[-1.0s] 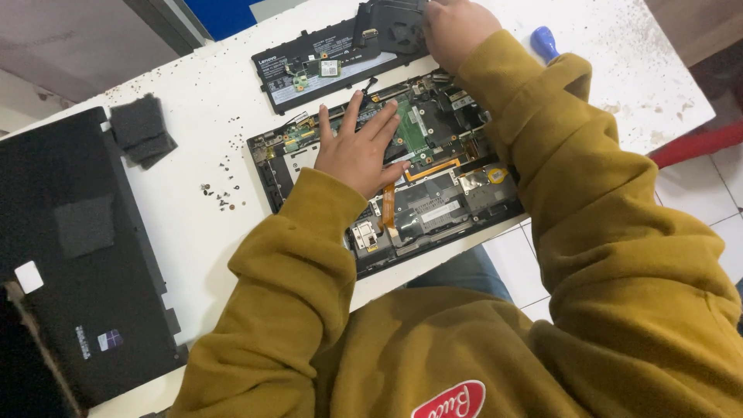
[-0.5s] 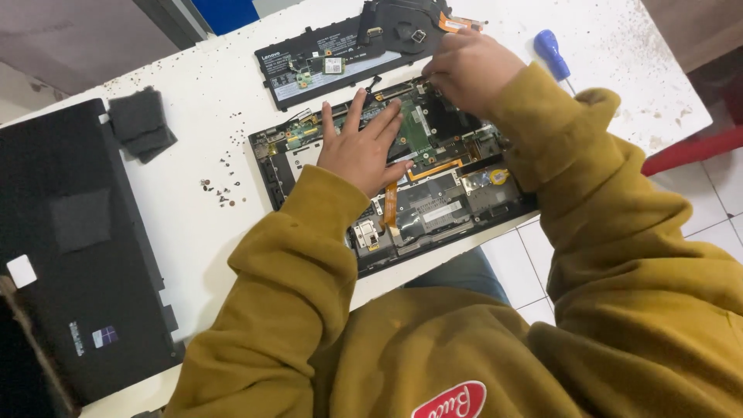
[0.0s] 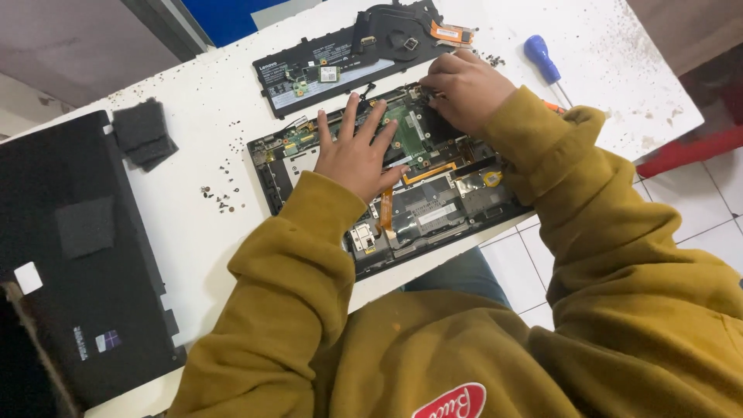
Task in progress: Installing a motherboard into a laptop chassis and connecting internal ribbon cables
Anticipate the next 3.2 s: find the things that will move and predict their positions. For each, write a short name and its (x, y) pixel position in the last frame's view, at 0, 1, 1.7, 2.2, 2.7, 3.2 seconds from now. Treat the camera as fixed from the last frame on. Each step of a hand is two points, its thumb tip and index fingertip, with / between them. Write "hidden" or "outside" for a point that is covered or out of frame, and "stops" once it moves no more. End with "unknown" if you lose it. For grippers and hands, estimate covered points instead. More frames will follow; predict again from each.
green laptop motherboard: (410, 129) (410, 129) (384, 132) (389, 132) (368, 135) hidden
left hand: (409, 166)/(395, 121) (265, 111)/(277, 101) (386, 220)/(378, 204) (390, 233)/(379, 214) (395, 234)/(389, 200) (363, 196)/(394, 157)
right hand: (430, 102)/(422, 84) (379, 159)/(372, 153) (353, 147)/(348, 121) (334, 146)/(340, 119) (334, 129)/(330, 107) unknown

